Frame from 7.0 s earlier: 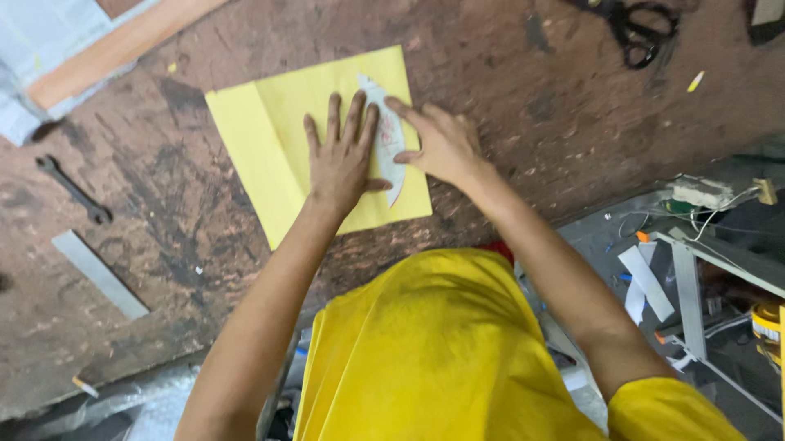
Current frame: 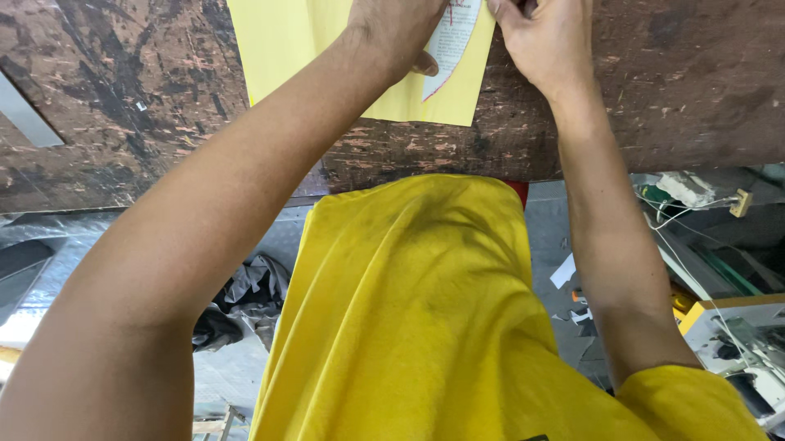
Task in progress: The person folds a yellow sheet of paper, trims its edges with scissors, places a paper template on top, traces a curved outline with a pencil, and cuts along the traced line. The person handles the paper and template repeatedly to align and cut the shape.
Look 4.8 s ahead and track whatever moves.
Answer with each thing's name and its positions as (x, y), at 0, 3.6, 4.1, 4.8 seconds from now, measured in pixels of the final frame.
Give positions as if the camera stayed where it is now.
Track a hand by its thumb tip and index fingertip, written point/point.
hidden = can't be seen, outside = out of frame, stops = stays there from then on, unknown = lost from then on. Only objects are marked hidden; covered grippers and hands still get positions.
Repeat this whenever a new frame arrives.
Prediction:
large yellow paper sheet: (331, 25) hidden hidden outside
white curved paper template: (453, 27) hidden hidden (467, 1)
right hand: (498, 3)/outside (449, 100)/(453, 98) (445, 93)/(449, 95) (463, 28)/(507, 1)

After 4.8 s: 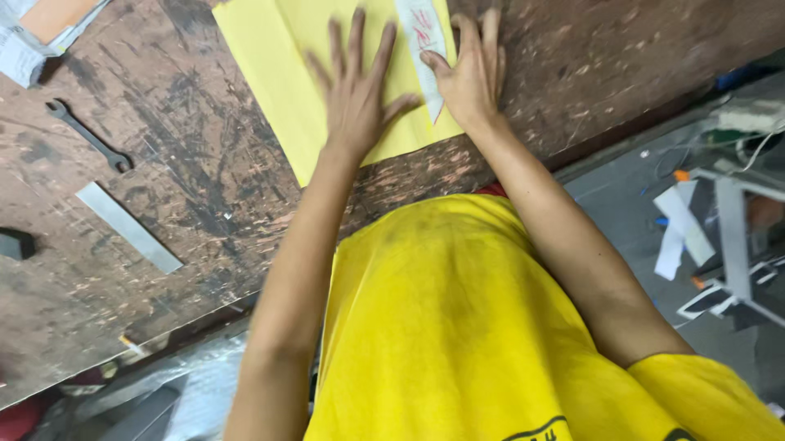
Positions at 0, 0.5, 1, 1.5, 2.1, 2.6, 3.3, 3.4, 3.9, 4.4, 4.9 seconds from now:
large yellow paper sheet: (325, 67) (365, 65) (368, 81) (349, 58) (190, 129) (239, 181) (230, 227) (229, 217) (245, 190) (340, 125) (348, 124)
white curved paper template: (423, 37) outside outside stops
short yellow marking pencil: hidden hidden (489, 60) (496, 32) hidden hidden (422, 67) (422, 60) (495, 21) (488, 21) (452, 71)
left hand: (426, 101)/(388, 23) (331, 132)/(291, 120) (341, 153)/(300, 152) (289, 144)/(286, 149) (63, 258)/(84, 258) (149, 236)/(110, 238) (280, 182)/(247, 168) (276, 178)/(233, 176) (292, 174)/(227, 172) (405, 98)/(384, 67) (380, 147)/(343, 118)
right hand: (433, 57)/(460, 24) outside (467, 70)/(479, 66) (477, 32)/(484, 32) (403, 74)/(387, 75) (418, 35)/(423, 37) (406, 70)/(409, 63) (409, 73)/(412, 64) (472, 36)/(474, 25) (466, 35)/(467, 24) (433, 87)/(443, 67)

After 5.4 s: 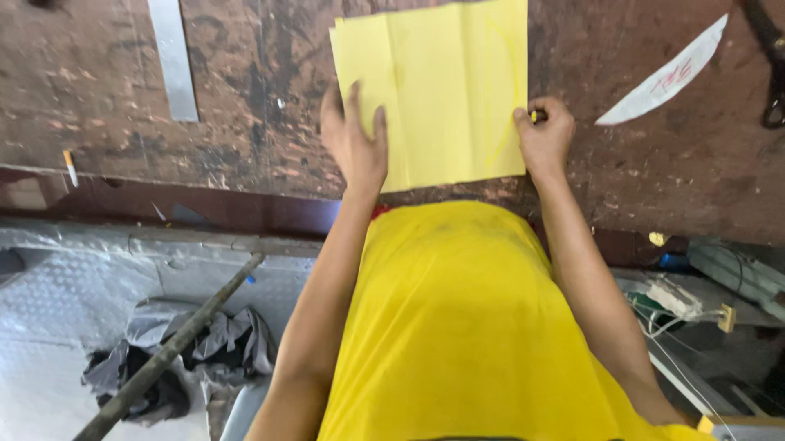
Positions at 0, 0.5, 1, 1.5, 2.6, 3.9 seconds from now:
large yellow paper sheet: (435, 96) (473, 51) (470, 37) (466, 40) (459, 41) (461, 29)
short yellow marking pencil: (535, 116) (559, 95) (568, 80) (547, 68) hidden hidden
left hand: (392, 114)/(360, 82) (403, 77)/(360, 38) (399, 83)/(377, 44) (399, 81)/(396, 45) (482, 77)/(474, 36) (454, 60)/(440, 18)
right hand: (519, 112)/(528, 111) (543, 87)/(550, 89) (546, 78)/(561, 79) (542, 74)/(551, 58) (539, 67)/(545, 34) (555, 59)/(567, 29)

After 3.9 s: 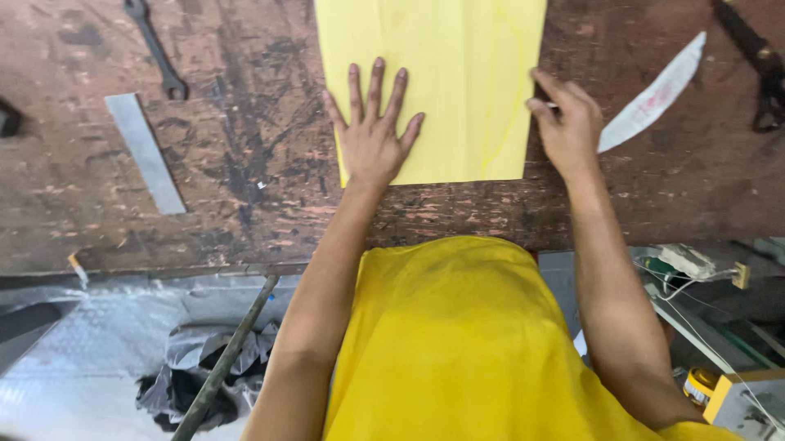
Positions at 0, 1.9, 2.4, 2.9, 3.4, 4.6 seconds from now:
large yellow paper sheet: (429, 80) (432, 92) (421, 90) (425, 99) (428, 102) (448, 83)
black wrench: (155, 48) (346, 69) (502, 69) (536, 46) stops
left hand: (425, 115)/(406, 70) (415, 130)/(400, 83) (413, 127)/(395, 83) (413, 129)/(395, 85) (400, 128)/(392, 87) (367, 143)/(366, 73)
right hand: (534, 102)/(544, 71) (362, 98)/(364, 66) (488, 88)/(500, 60) (528, 84)/(545, 56) (511, 170)/(533, 139) (540, 156)/(547, 123)

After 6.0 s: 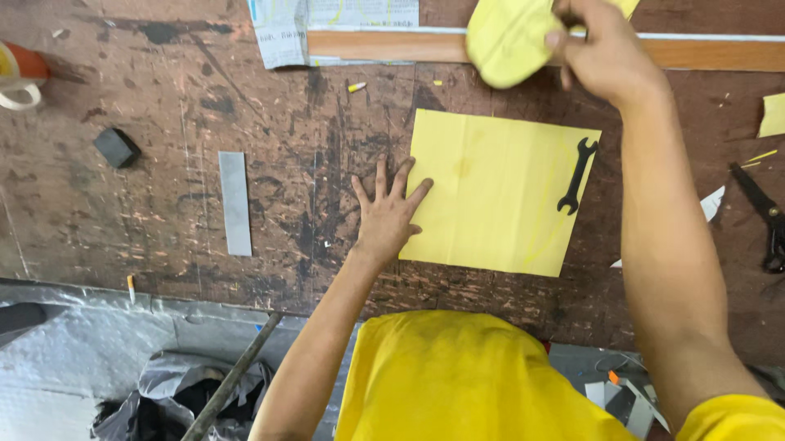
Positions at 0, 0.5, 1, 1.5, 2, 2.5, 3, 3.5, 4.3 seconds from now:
yellow pocket-shaped template: (515, 37) (475, 172) (479, 162) (479, 149) (482, 143) (483, 147) (484, 145) stops
left hand: (416, 232)/(429, 179) (413, 235)/(426, 183) (412, 235)/(424, 184) (410, 236)/(426, 176) (443, 189)/(443, 155) (460, 183)/(456, 139) (458, 179)/(458, 134) (458, 182)/(449, 127) (469, 148)/(474, 102)
right hand: (553, 37)/(554, 38) (493, 173)/(506, 135) (471, 181)/(497, 138) (473, 168)/(503, 119) (476, 163)/(505, 114) (487, 161)/(508, 117) (495, 169)/(516, 129) (497, 173)/(519, 131) (507, 171)/(522, 144)

